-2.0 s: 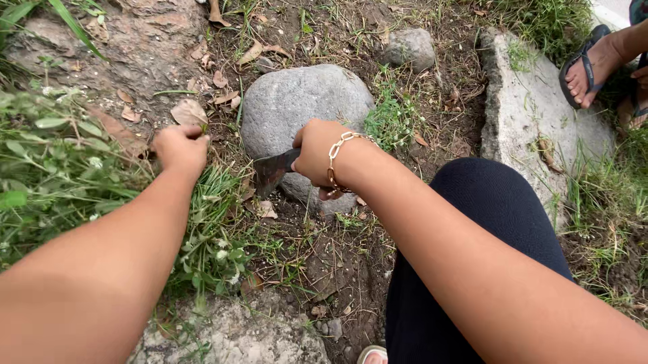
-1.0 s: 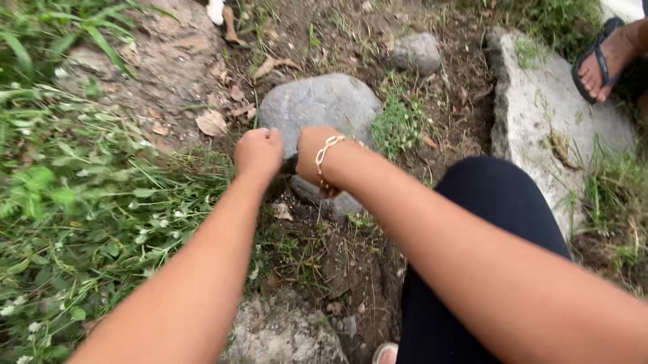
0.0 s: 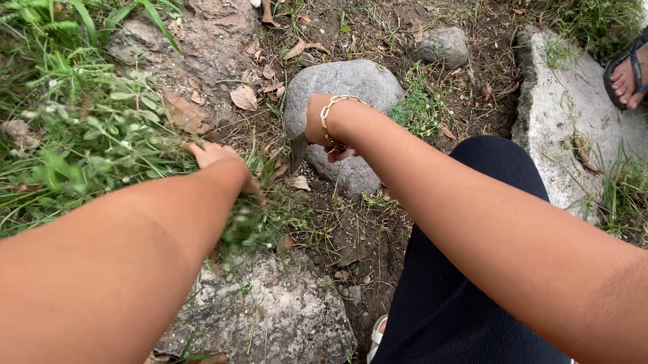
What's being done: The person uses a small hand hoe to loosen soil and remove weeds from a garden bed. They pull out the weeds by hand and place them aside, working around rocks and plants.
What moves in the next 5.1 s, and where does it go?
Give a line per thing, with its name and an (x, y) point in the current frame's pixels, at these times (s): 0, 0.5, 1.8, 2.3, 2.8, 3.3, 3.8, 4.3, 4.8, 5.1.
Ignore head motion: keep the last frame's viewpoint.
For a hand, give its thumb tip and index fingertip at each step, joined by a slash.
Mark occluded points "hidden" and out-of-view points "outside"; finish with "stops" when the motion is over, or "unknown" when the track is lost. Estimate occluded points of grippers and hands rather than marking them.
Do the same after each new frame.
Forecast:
broad-bladed hand hoe with black handle: (300, 147) (299, 152) (287, 145) (287, 187) (293, 178) (336, 139) (328, 145) (324, 143) (299, 98) (294, 171)
clump of grassy weeds: (253, 177) (253, 177) (206, 190) (199, 187) (198, 182) (248, 147) (263, 170) (245, 193) (242, 181) (243, 187)
left hand: (267, 207)/(226, 152) (224, 200)/(220, 180) (216, 194)/(209, 186) (207, 198)/(207, 198) (201, 192)/(197, 193) (290, 135)/(284, 123) (277, 158)/(269, 161) (226, 184)/(237, 160) (250, 178)/(242, 174) (251, 174)/(240, 178)
right hand: (320, 132)/(329, 147) (318, 142)/(331, 153) (314, 178)/(312, 206) (314, 184)/(313, 218) (303, 193)/(312, 215) (353, 133)/(347, 131) (352, 143)/(358, 152) (333, 137)/(353, 150) (319, 131)/(323, 126) (299, 198)/(319, 200)

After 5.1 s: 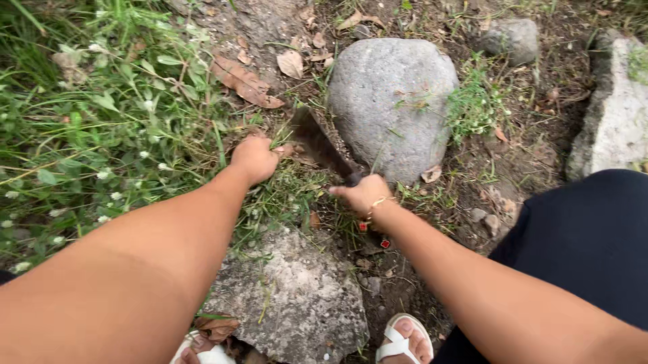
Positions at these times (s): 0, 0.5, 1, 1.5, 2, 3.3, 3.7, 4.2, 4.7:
broad-bladed hand hoe with black handle: (329, 154) (332, 120) (322, 103) (320, 135) (330, 129) (332, 171) (330, 189) (325, 171) (390, 148)
clump of grassy weeds: (271, 162) (264, 159) (256, 160) (254, 165) (244, 134) (238, 158) (238, 150) stops
left hand: (282, 150)/(270, 151) (278, 155)/(261, 145) (269, 165)/(251, 158) (268, 175)/(261, 166) (294, 162)/(279, 139) (275, 178)/(261, 171) (260, 158)/(238, 153) (282, 157)/(250, 137) (278, 167)/(272, 152)
right hand: (330, 184)/(350, 189) (337, 169)/(347, 180) (329, 153)/(337, 160) (332, 175)/(346, 179) (339, 146)/(347, 175) (354, 171)/(340, 210) (349, 182)/(339, 221) (346, 174)/(349, 211) (395, 152)/(391, 154)

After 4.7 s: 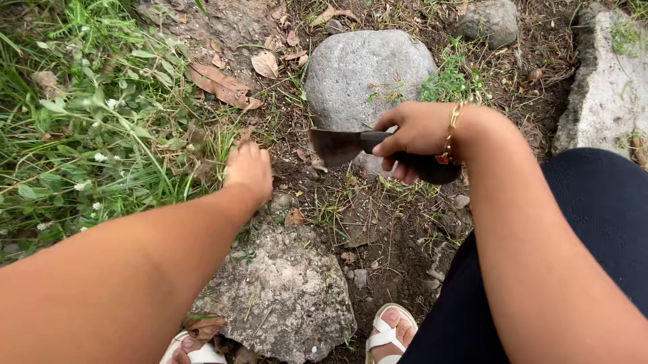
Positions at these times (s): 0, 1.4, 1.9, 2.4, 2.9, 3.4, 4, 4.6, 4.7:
broad-bladed hand hoe with black handle: (367, 144) (337, 149) (290, 138) (277, 188) (300, 158) (307, 148) (294, 137) (302, 144) (301, 146)
clump of grassy weeds: (218, 152) (129, 159) (138, 157) (193, 159) (193, 165) (156, 169) (156, 156) (168, 134) (169, 132)
left hand: (261, 170)/(254, 156) (175, 152)/(191, 131) (220, 175)/(218, 164) (231, 158)/(223, 161) (232, 156)/(231, 160) (223, 177)/(209, 150) (221, 198)/(200, 127) (214, 164)/(188, 158) (214, 162)/(189, 157)
right hand: (371, 147)/(369, 150) (340, 153)/(337, 128) (302, 149)/(305, 154) (298, 184)/(288, 215) (299, 185)/(285, 212) (329, 173)/(325, 155) (321, 130)/(327, 141) (327, 154)/(342, 160) (331, 163)/(338, 158)

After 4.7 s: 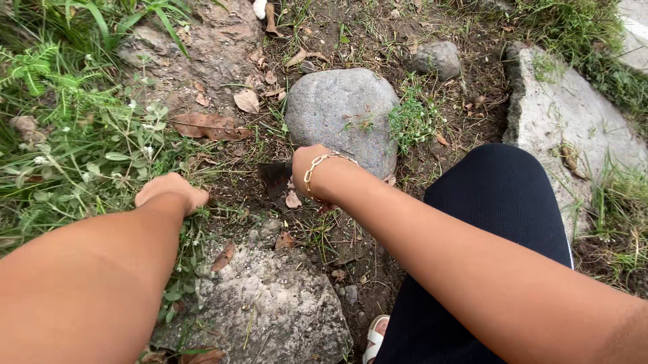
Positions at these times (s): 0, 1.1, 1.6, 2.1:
broad-bladed hand hoe with black handle: (281, 174) (240, 174) (238, 155) hidden
clump of grassy weeds: (162, 172) (38, 178) stops
left hand: (202, 195)/(178, 194) (222, 221)/(179, 169) (226, 183)/(149, 160) outside
right hand: (308, 186)/(314, 181) (259, 162)/(267, 171) (227, 119)/(239, 151) unknown

